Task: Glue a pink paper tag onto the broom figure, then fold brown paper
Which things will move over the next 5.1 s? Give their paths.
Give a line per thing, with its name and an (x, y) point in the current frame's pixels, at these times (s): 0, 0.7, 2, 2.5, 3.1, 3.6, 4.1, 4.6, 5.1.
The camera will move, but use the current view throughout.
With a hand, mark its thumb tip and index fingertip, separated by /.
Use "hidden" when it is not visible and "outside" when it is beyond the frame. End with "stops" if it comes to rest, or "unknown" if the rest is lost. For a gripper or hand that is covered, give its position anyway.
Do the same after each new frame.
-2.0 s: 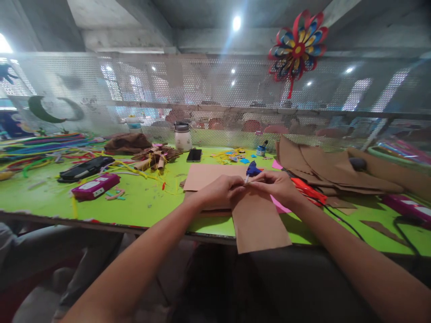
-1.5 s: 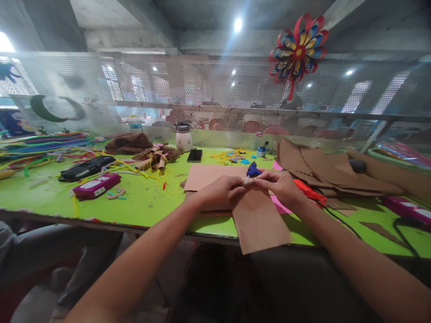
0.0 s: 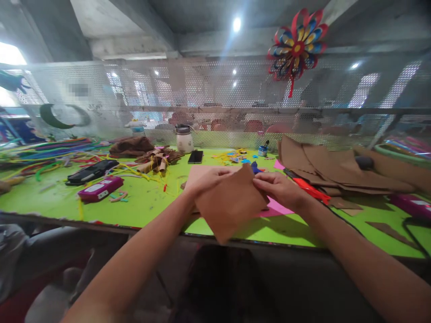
small brown paper sheet: (231, 202) (234, 225) (238, 222) (237, 223) (245, 225) (247, 225) (250, 221) (251, 224) (255, 218)
left hand: (232, 170)/(234, 178) (236, 199)/(233, 203) (231, 198)/(232, 200) (229, 201)/(227, 205) (240, 190)/(239, 199) (244, 195)/(239, 203) (245, 193)/(250, 196) (245, 193)/(249, 196) (241, 194)/(239, 200)
right hand: (254, 185)/(247, 189) (242, 201)/(240, 201) (253, 207)/(250, 205) (253, 212)/(250, 206) (248, 195)/(245, 199) (248, 194)/(245, 196) (248, 188)/(251, 196) (247, 193)/(246, 193) (251, 188)/(253, 192)

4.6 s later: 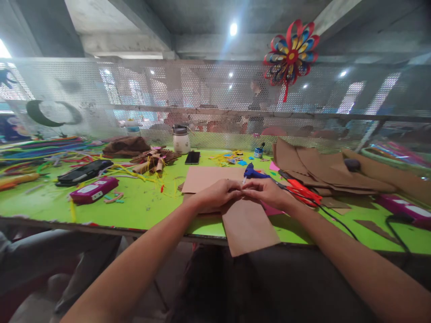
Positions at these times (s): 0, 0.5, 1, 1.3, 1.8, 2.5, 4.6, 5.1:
small brown paper sheet: (249, 223) (252, 218) (253, 215) (248, 218) (255, 215) (247, 198) (240, 216) (239, 221)
left hand: (242, 194)/(246, 197) (239, 195)/(237, 200) (238, 191)/(235, 198) (235, 194)/(232, 199) (236, 190)/(236, 193) (237, 184)/(238, 187) (224, 201)/(228, 202) (224, 200)/(228, 202)
right hand: (245, 194)/(243, 194) (248, 189)/(250, 193) (252, 186)/(254, 191) (250, 192)/(250, 197) (260, 174)/(253, 181) (251, 195)/(244, 193) (250, 202)/(247, 205) (252, 202)/(249, 203)

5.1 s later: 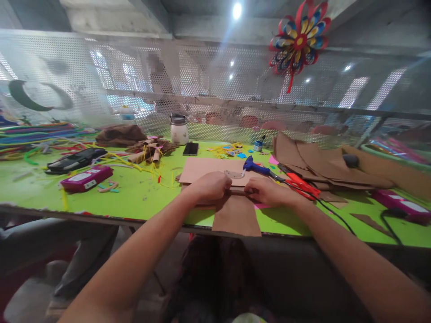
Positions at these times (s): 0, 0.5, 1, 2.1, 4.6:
small brown paper sheet: (236, 213) (236, 214) (233, 210) (241, 203) (230, 202)
left hand: (222, 191)/(226, 194) (227, 197)/(225, 196) (238, 179)/(230, 190) (236, 181)/(236, 181) (230, 174)/(232, 177)
right hand: (250, 195)/(247, 196) (252, 200)/(251, 201) (247, 197)/(246, 194) (238, 179)/(238, 181) (246, 181)/(241, 182)

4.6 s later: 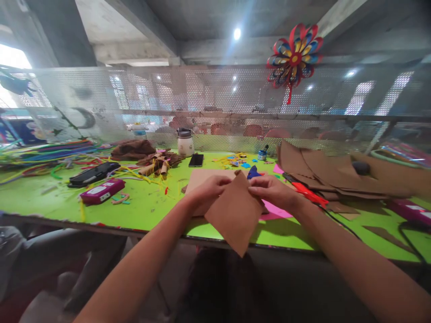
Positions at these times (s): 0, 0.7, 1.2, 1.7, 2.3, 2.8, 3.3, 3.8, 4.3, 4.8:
small brown paper sheet: (235, 213) (239, 225) (241, 225) (243, 216) (242, 224) (242, 224) (239, 222) (243, 220) (243, 220) (247, 219)
left hand: (234, 185)/(237, 188) (235, 201)/(237, 203) (239, 204)/(240, 203) (233, 202)/(239, 203) (236, 206)/(239, 209) (234, 208)/(242, 208) (236, 188)/(229, 197) (240, 196)/(236, 203) (241, 196)/(238, 203) (244, 196)/(244, 201)
right hand: (250, 192)/(245, 193) (240, 205)/(239, 205) (244, 204)/(243, 205) (251, 207)/(250, 209) (253, 208)/(253, 208) (256, 209)/(250, 209) (245, 200)/(241, 201) (246, 196)/(245, 199) (246, 189)/(245, 192) (246, 192)/(252, 198)

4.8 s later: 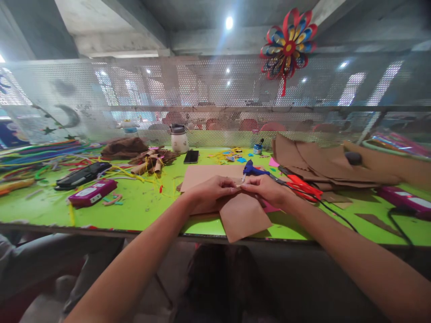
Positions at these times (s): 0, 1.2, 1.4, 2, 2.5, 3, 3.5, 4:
small brown paper sheet: (243, 214) (240, 207) (242, 206) (244, 207) (242, 202) (253, 206) (236, 209) (236, 216)
left hand: (240, 192)/(240, 196) (233, 189)/(232, 195) (232, 189)/(231, 193) (233, 187)/(229, 196) (230, 183)/(225, 192) (236, 186)/(242, 189) (227, 171)/(230, 177) (234, 201)/(232, 202)
right hand: (241, 187)/(247, 192) (246, 184)/(250, 189) (246, 183)/(249, 188) (246, 183)/(248, 187) (248, 180)/(249, 185) (252, 190)/(240, 180) (245, 193)/(238, 197) (237, 200)/(237, 202)

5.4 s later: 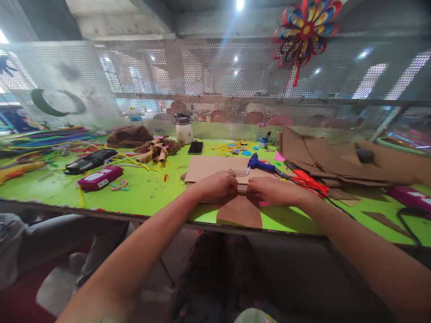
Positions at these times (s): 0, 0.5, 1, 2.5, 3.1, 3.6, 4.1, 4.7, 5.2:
small brown paper sheet: (240, 207) (241, 208) (240, 207) (242, 198) (247, 193) (253, 192) (253, 190) (252, 189) (257, 194)
left hand: (233, 192)/(235, 195) (233, 195)/(233, 197) (230, 194)/(232, 198) (243, 177)/(237, 184) (246, 174)/(245, 179) (246, 180)/(243, 187) (245, 179)/(242, 184) (244, 178)/(239, 186) (244, 179)/(249, 182)
right hand: (257, 199)/(252, 199) (257, 201)/(254, 200) (255, 197)/(253, 200) (247, 169)/(247, 177) (247, 168)/(245, 174) (250, 166)/(247, 169) (250, 176)/(245, 162) (251, 175)/(244, 161) (255, 175)/(246, 159)

